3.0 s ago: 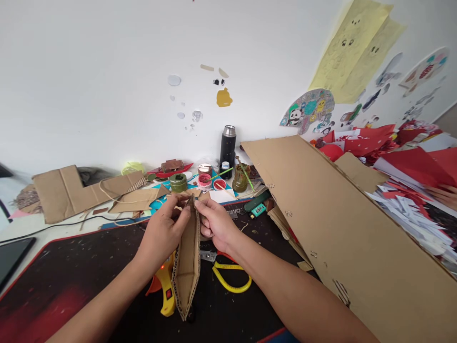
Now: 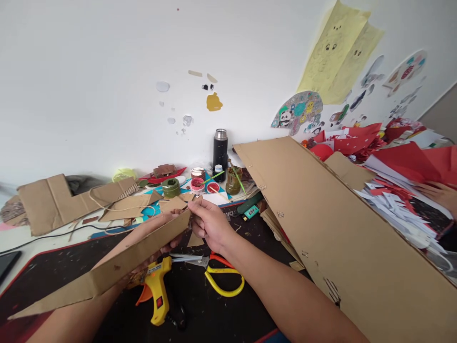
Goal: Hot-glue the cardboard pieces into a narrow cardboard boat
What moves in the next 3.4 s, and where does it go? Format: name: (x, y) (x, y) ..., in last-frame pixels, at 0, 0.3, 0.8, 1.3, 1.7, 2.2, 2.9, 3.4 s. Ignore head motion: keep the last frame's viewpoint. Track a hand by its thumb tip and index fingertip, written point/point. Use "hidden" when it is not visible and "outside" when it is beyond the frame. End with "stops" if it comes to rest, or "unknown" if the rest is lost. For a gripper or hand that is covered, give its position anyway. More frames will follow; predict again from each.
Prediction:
narrow cardboard boat hull: (127, 261) (127, 261) (152, 234) (153, 247) (159, 237) (173, 229) (171, 230) (168, 227)
right hand: (186, 202)/(195, 210) (187, 201)/(196, 210) (200, 190)/(208, 201) (196, 192)/(203, 204) (202, 187)/(200, 199) (187, 199)/(192, 206) (186, 199)/(191, 207) (178, 205)/(182, 213)

